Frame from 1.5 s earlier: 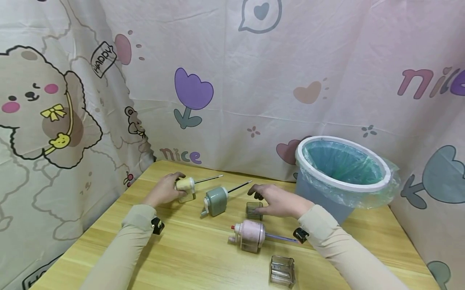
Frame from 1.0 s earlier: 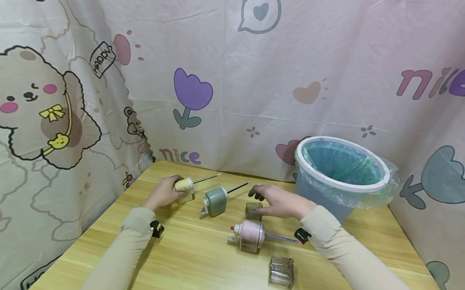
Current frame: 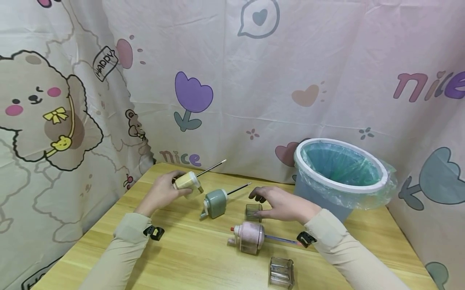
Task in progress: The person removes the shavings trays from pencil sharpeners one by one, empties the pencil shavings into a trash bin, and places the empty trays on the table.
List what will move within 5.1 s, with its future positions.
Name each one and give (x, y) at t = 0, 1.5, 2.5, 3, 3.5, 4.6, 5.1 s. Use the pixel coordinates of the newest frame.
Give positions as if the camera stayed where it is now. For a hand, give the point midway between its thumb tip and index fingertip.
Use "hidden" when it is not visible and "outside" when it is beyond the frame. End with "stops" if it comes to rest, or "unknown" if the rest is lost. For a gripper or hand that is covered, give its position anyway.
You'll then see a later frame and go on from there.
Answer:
yellow pencil sharpener with pencil: (187, 181) (225, 185) (249, 200) (253, 204) (257, 207) (258, 203) (256, 201)
clear yellow shavings tray: (195, 189) (236, 196) (260, 214) (264, 216) (268, 219) (268, 215) (268, 213)
left hand: (182, 183) (224, 188) (249, 204) (254, 209) (257, 213) (257, 208) (256, 206)
right hand: (247, 209) (255, 203) (266, 208) (265, 213) (265, 217) (266, 213) (264, 212)

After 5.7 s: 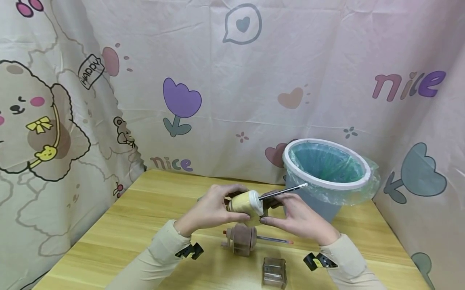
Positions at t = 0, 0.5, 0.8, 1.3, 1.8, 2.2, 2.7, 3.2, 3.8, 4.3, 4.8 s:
yellow pencil sharpener with pencil: (246, 203) (244, 204) (244, 204) (244, 204) (244, 206) (243, 207) (240, 207) (241, 208) (237, 209) (235, 210) (232, 210)
left hand: (246, 208) (243, 209) (243, 208) (244, 209) (244, 210) (242, 211) (240, 212) (240, 212) (237, 213) (235, 214) (232, 214)
right hand: (254, 213) (252, 213) (253, 213) (254, 213) (253, 214) (252, 215) (250, 217) (249, 217) (249, 217) (247, 218) (245, 219)

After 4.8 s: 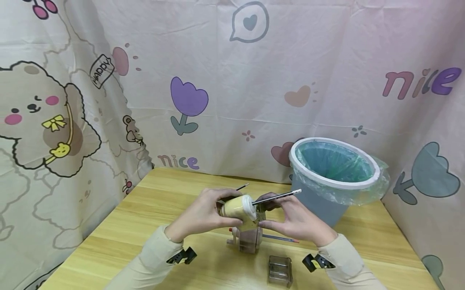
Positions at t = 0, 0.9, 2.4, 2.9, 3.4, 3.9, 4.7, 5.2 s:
yellow pencil sharpener with pencil: (238, 208) (232, 209) (187, 206) (176, 209) (173, 213) (174, 213) (173, 216) (173, 216)
clear yellow shavings tray: (257, 215) (255, 215) (266, 211) (268, 212) (270, 212) (274, 211) (285, 203) (296, 194)
left hand: (238, 212) (232, 212) (185, 210) (173, 213) (166, 217) (167, 216) (191, 186) (230, 175)
right hand: (251, 217) (252, 214) (268, 210) (271, 211) (273, 211) (278, 210) (291, 204) (302, 196)

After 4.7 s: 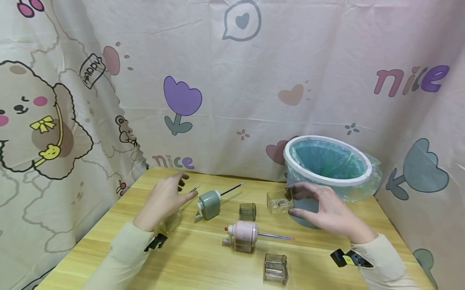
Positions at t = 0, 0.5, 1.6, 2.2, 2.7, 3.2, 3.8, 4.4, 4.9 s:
clear yellow shavings tray: (280, 201) (290, 193) (319, 171) (332, 160) (337, 159) (337, 155) stops
left hand: (186, 186) (225, 175) (282, 164) (291, 161) stops
right hand: (285, 202) (297, 194) (327, 172) (341, 162) (344, 158) (342, 154) (341, 152) (337, 153) (338, 155)

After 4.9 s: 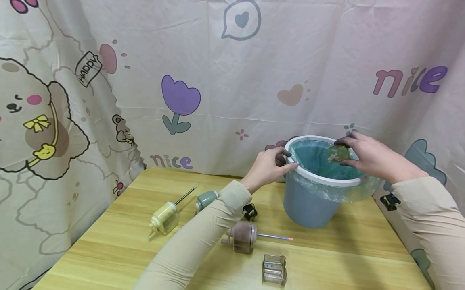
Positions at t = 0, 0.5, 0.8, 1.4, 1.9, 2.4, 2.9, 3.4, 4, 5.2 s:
clear yellow shavings tray: (339, 153) (340, 154) (341, 155) (342, 155) (345, 154) (342, 151) (335, 150) (319, 156) (294, 168) (238, 204)
left hand: (291, 161) (291, 161) (291, 161) (291, 161) (291, 162) (284, 161) (265, 157) (248, 161) (229, 164) (202, 175)
right hand: (337, 155) (337, 157) (337, 159) (339, 157) (341, 157) (341, 154) (335, 153) (322, 160) (296, 170) (239, 204)

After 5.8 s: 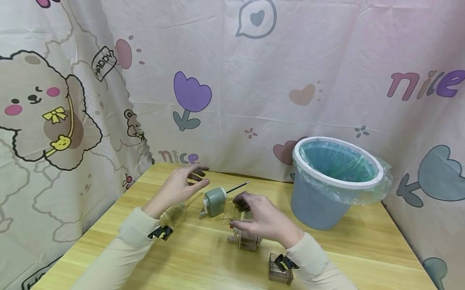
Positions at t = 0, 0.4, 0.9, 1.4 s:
clear yellow shavings tray: (230, 214) (218, 221) (208, 228) (202, 232)
left hand: (203, 176) (197, 180) (192, 184) (188, 186)
right hand: (227, 215) (216, 221) (205, 229) (200, 236)

